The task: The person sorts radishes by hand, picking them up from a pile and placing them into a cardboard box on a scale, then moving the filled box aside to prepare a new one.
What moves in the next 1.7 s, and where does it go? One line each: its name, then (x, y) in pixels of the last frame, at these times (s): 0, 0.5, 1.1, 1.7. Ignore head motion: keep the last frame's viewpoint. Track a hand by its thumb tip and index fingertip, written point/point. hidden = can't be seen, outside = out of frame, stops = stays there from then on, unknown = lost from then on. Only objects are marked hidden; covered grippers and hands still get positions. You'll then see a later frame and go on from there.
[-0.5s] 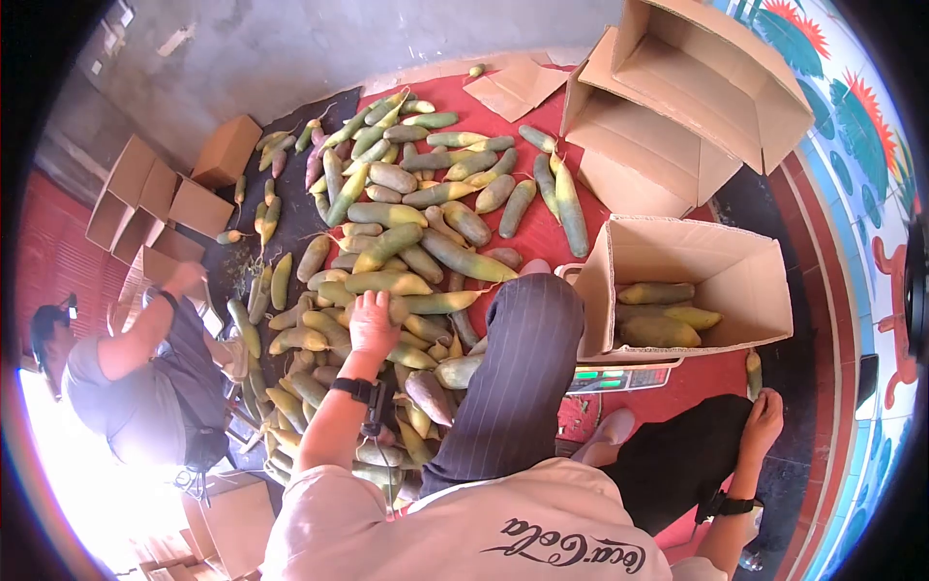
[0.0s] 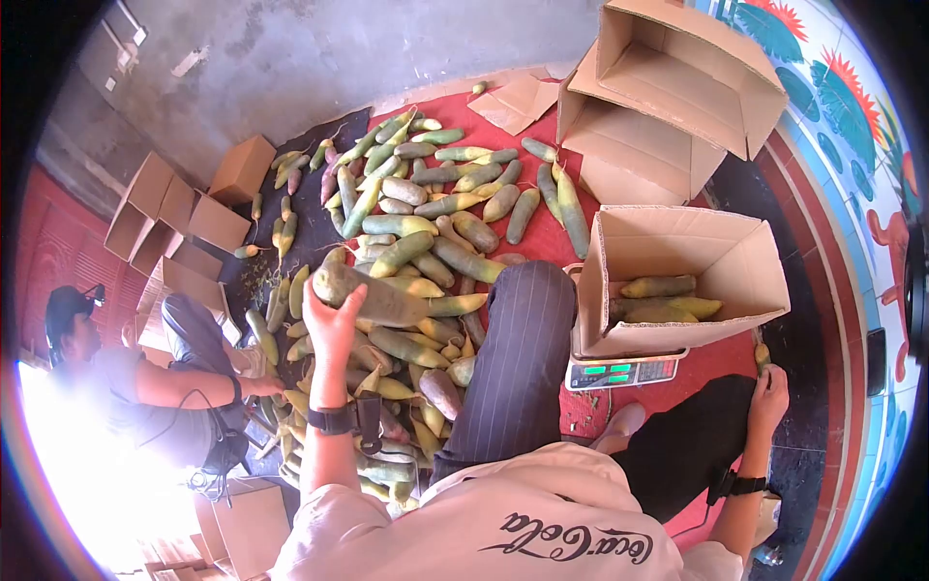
large green radish with yellowish tip: (372, 298) (501, 334) (603, 355) (705, 270)
left hand: (360, 288)/(330, 272) (450, 357)/(415, 246) (576, 342)/(561, 281) (572, 334)/(571, 296)
right hand: (767, 371)/(768, 368) (692, 406)/(708, 366) (635, 441)/(655, 374) (742, 309)/(746, 266)

